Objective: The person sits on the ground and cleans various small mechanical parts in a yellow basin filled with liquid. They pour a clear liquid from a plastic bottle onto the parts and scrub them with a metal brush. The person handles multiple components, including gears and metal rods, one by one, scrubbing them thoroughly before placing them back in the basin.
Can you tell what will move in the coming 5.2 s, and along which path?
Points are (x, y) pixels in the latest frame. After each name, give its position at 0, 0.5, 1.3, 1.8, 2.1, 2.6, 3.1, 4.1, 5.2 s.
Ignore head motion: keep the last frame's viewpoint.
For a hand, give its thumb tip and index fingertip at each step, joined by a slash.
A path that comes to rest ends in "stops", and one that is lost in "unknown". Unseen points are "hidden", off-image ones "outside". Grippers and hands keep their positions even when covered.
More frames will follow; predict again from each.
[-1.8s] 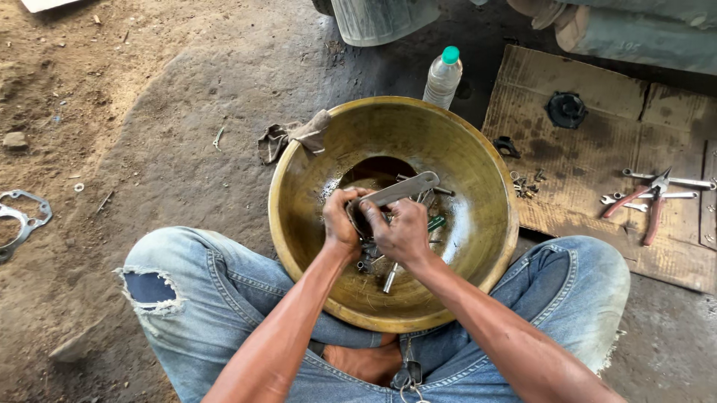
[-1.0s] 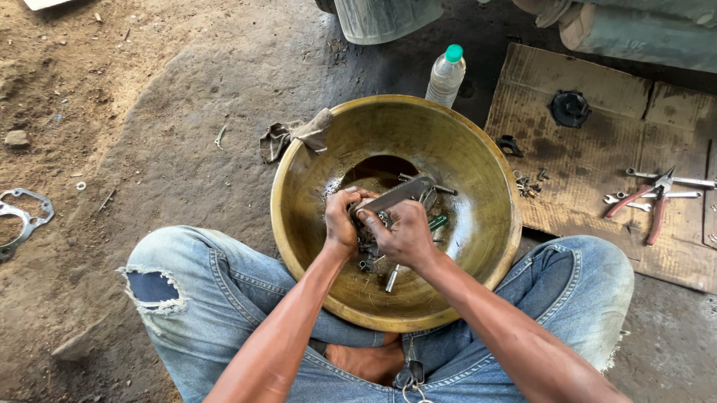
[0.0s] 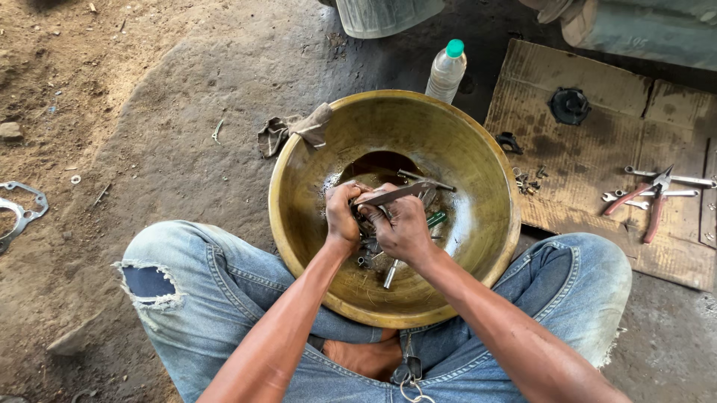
flat steel scraper blade: (393, 195) (392, 196) (392, 198) (396, 195) (408, 179) (399, 185) (396, 191) stops
left hand: (349, 190)/(360, 190) (358, 196)/(366, 196) (356, 188)/(369, 191) (341, 179)/(369, 180) (343, 173)/(372, 180) (353, 181)/(369, 193) (350, 179)/(373, 188) (341, 181)/(361, 178) (346, 185)/(349, 185)
right hand: (368, 206)/(363, 202) (379, 210)/(363, 205) (375, 211)/(360, 211) (380, 212)/(365, 209) (373, 196)/(371, 187) (372, 196)/(365, 195) (370, 198)/(366, 194) (367, 194)/(364, 190) (364, 210)/(363, 200)

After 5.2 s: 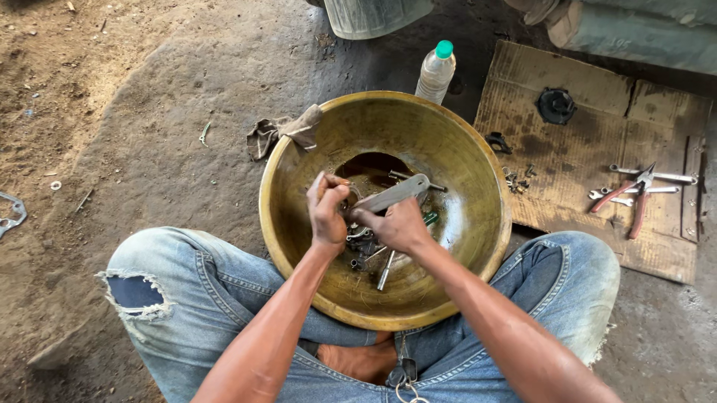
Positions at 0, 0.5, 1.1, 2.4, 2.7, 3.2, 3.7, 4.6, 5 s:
flat steel scraper blade: (392, 195) (383, 205) (388, 199) (393, 194) (391, 201) (392, 197) (376, 210) (379, 222) (374, 212)
left hand: (339, 188)/(342, 188) (346, 193)/(351, 194) (330, 188)/(338, 189) (314, 186)/(324, 185) (311, 189)/(323, 185) (313, 188)/(324, 185) (337, 187)/(345, 191) (344, 181)/(355, 192) (349, 185)/(352, 196)

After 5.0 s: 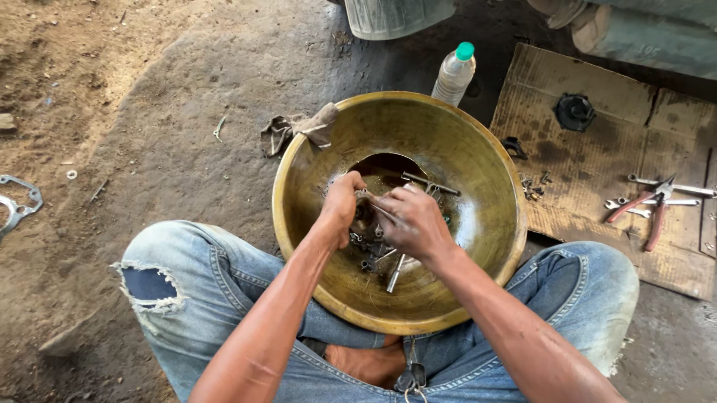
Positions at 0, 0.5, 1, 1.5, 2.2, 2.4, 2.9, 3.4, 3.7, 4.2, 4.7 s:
flat steel scraper blade: (387, 213) (405, 199) (399, 215) (401, 211) (402, 198) (401, 201) (407, 191) (403, 207) (405, 203) (397, 213) (448, 177)
round flanged metal housing: (363, 208) (362, 205) (362, 209) (363, 210) (367, 210) (367, 210) (370, 206) (365, 209) (363, 207) (362, 206) (349, 203)
left hand: (362, 185)/(365, 195) (349, 179)/(365, 186) (354, 182)/(367, 189) (359, 185)/(375, 193) (361, 192)/(365, 196) (360, 192)/(364, 196) (362, 194)/(365, 195) (357, 191)/(362, 194) (356, 189)/(364, 192) (350, 186)/(360, 190) (376, 214)/(383, 184)
right hand: (381, 216)/(373, 211) (371, 201)/(369, 197) (367, 212)/(364, 208) (367, 216)/(366, 206) (374, 205)/(375, 199) (374, 206)/(374, 202) (377, 200)/(373, 197) (369, 208)/(370, 201) (369, 207)/(369, 202) (367, 209)/(366, 204) (435, 203)/(442, 199)

